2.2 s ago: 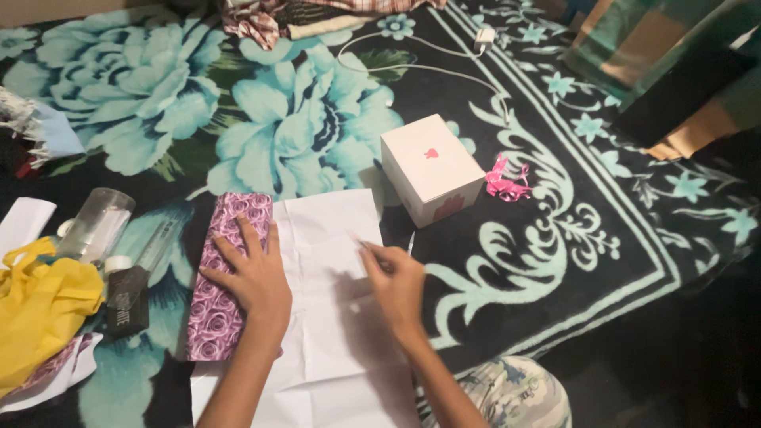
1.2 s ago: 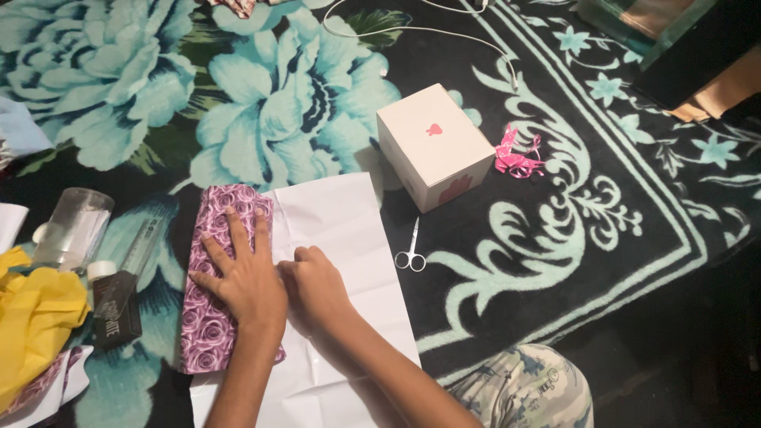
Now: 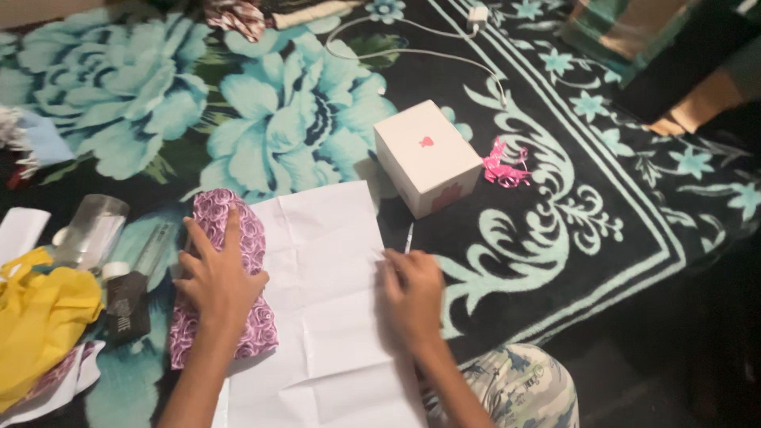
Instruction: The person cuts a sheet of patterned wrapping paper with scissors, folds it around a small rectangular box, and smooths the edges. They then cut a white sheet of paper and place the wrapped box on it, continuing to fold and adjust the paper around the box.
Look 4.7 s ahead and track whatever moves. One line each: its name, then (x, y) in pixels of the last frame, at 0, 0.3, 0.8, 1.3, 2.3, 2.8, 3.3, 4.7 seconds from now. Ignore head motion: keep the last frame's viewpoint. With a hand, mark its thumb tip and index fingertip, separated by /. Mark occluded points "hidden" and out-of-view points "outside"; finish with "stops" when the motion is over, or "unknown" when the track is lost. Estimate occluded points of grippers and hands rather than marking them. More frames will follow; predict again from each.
purple rose wrapping paper with white back: (303, 297) (286, 309) (273, 320) (272, 306) (244, 207) (174, 255) (185, 257) (237, 283)
small blue printed box: hidden (196, 292) (168, 273) (137, 287) hidden hidden hidden hidden
small metal scissors: (409, 240) (409, 240) (409, 240) hidden hidden hidden (401, 255) (322, 386)
dark pen: (385, 257) (431, 255) (435, 263) (435, 263) (435, 263) (435, 263) (435, 263) hidden
left hand: (266, 277)/(233, 207) (209, 274)/(135, 209) (197, 287)/(142, 290) (162, 301)/(108, 304) (112, 325)/(127, 296) (84, 337)/(41, 321) (126, 352)/(67, 342) (264, 393)/(278, 371)
right hand: (385, 265)/(386, 253) (429, 263)/(432, 244) (376, 290)/(380, 269) (392, 258)/(368, 234) (120, 241)/(122, 235) (294, 332)/(271, 328) (396, 263)/(412, 267) (334, 391)/(358, 408)

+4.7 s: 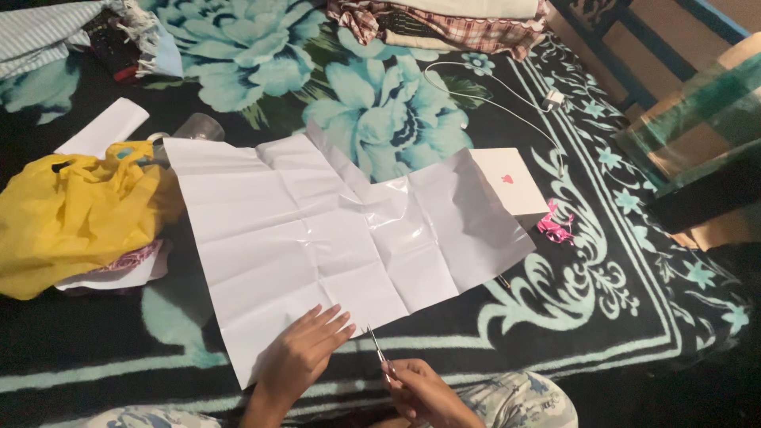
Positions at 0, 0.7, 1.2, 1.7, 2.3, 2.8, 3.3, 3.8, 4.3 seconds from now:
small metal scissors: (380, 354) (382, 353) (381, 351) (374, 350) (371, 344) (368, 335) (366, 327) (364, 320) (364, 320)
right hand: (385, 364)/(400, 385) (387, 361)/(392, 388) (390, 356)/(394, 385) (377, 359)/(395, 386) (373, 354)/(390, 378) (371, 339)/(388, 366) (369, 334)/(390, 359) (372, 322)/(383, 351) (377, 321)/(385, 349)

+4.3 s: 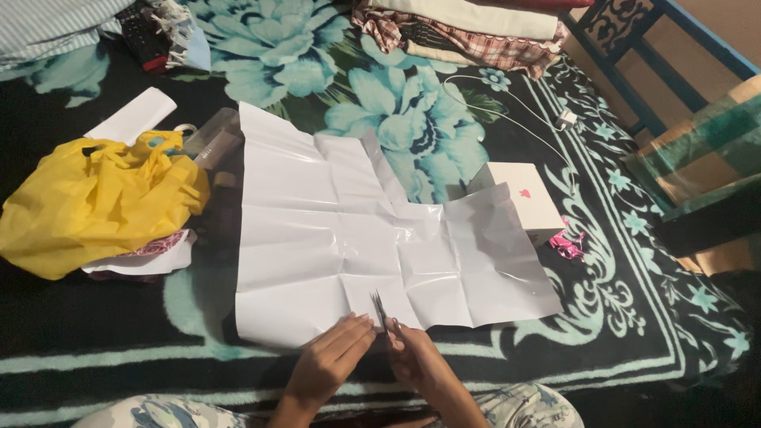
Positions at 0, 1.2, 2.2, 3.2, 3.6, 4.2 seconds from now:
small metal scissors: (383, 319) (381, 320) (377, 322) (374, 304) (374, 310) (374, 299)
left hand: (363, 343)/(369, 330) (356, 334)/(358, 331) (357, 338)/(359, 334) (357, 344)/(358, 340) stops
right hand: (394, 320)/(401, 349) (388, 309)/(387, 347) (379, 323)/(380, 349) (381, 303)/(388, 333) (372, 312)/(379, 334) (377, 298)/(388, 326)

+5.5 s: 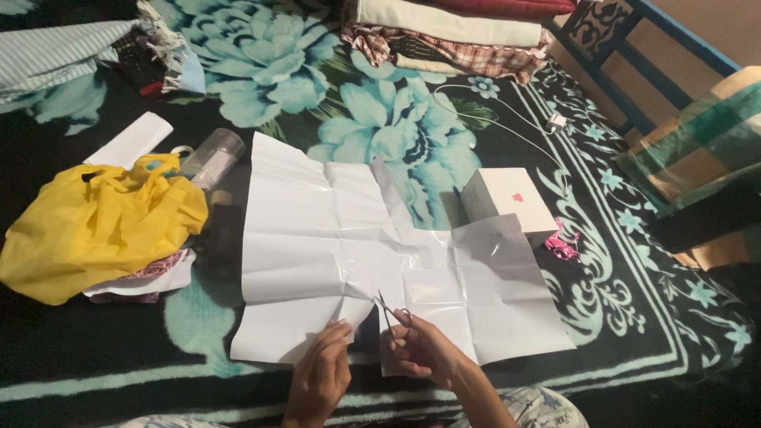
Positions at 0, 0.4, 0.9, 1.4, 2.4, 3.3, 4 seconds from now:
small metal scissors: (388, 313) (389, 315) (390, 318) (386, 311) (379, 305) (378, 301) (374, 297)
left hand: (348, 343)/(343, 343) (343, 340)/(338, 340) (337, 337)/(332, 334) (350, 348)/(344, 348) (358, 355)/(353, 362) (347, 355)/(341, 358) (345, 357)/(340, 361)
right hand: (399, 309)/(399, 350) (403, 312)/(402, 353) (407, 314)/(406, 359) (399, 311)/(389, 349) (379, 308)/(384, 338) (389, 296)/(381, 332) (376, 295)/(374, 322)

